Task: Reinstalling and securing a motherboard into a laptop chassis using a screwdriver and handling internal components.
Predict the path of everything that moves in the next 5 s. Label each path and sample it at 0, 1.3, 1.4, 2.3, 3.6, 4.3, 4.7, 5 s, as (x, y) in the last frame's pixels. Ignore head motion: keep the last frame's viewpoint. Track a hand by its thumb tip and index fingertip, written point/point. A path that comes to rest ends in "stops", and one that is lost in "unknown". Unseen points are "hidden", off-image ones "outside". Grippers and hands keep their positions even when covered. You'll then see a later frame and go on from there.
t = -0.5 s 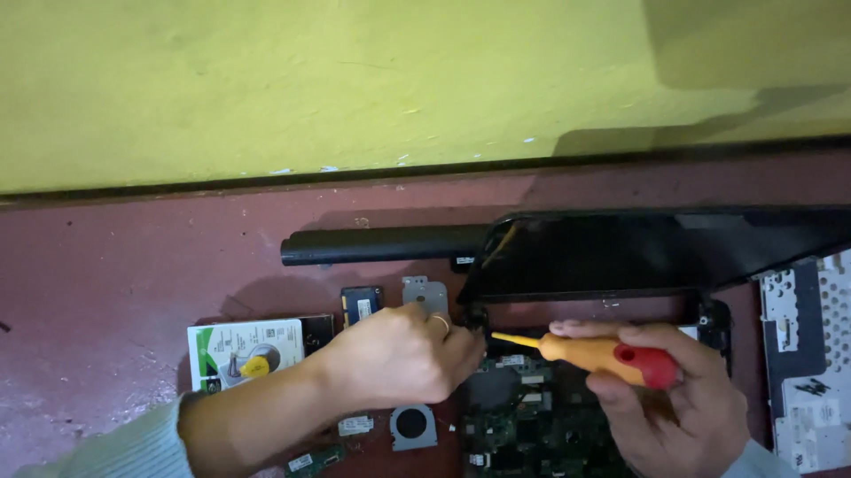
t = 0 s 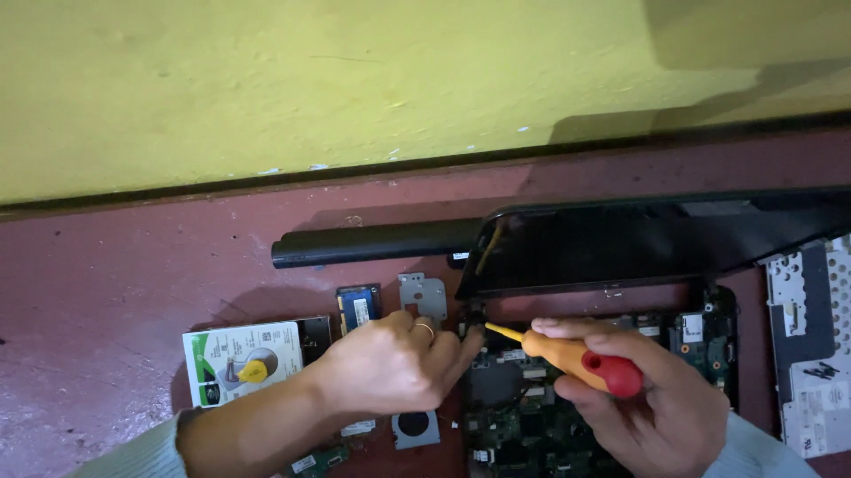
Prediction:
orange screwdriver with red cap: (565, 356) (567, 350) (563, 355) hidden (547, 337) (547, 331) (544, 329) (568, 348)
right hand: (572, 388)/(579, 343) (573, 378)/(586, 343) (563, 381)/(580, 348) (526, 451)/(531, 441) (559, 376)/(532, 333) (563, 367)/(546, 323) (551, 383)/(534, 342) (583, 385)/(539, 321)

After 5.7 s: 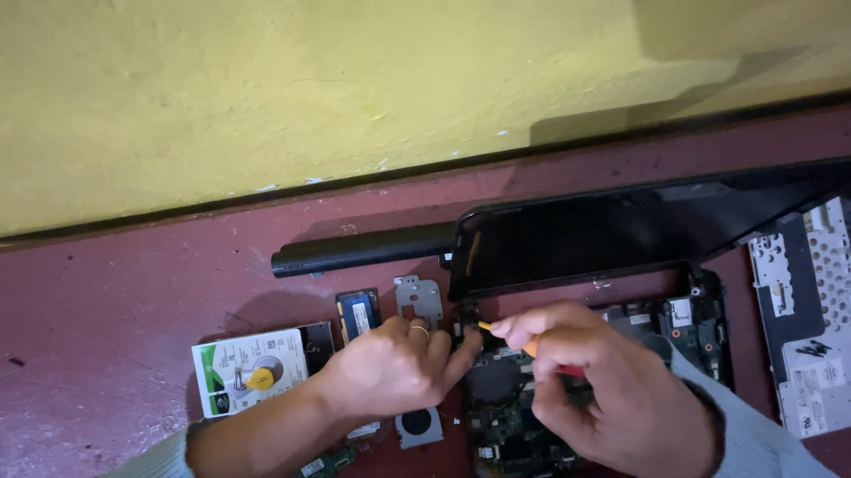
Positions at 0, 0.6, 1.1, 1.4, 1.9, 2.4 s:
orange screwdriver with red cap: (532, 348) (579, 362) (674, 477) outside outside (639, 468)
left hand: (444, 346)/(473, 331) (442, 352)/(471, 338) (528, 473)/(524, 390) (500, 477)/(534, 439) outside outside
right hand: (543, 372)/(542, 369) (585, 379)/(598, 396) outside outside outside (684, 467)/(681, 456)

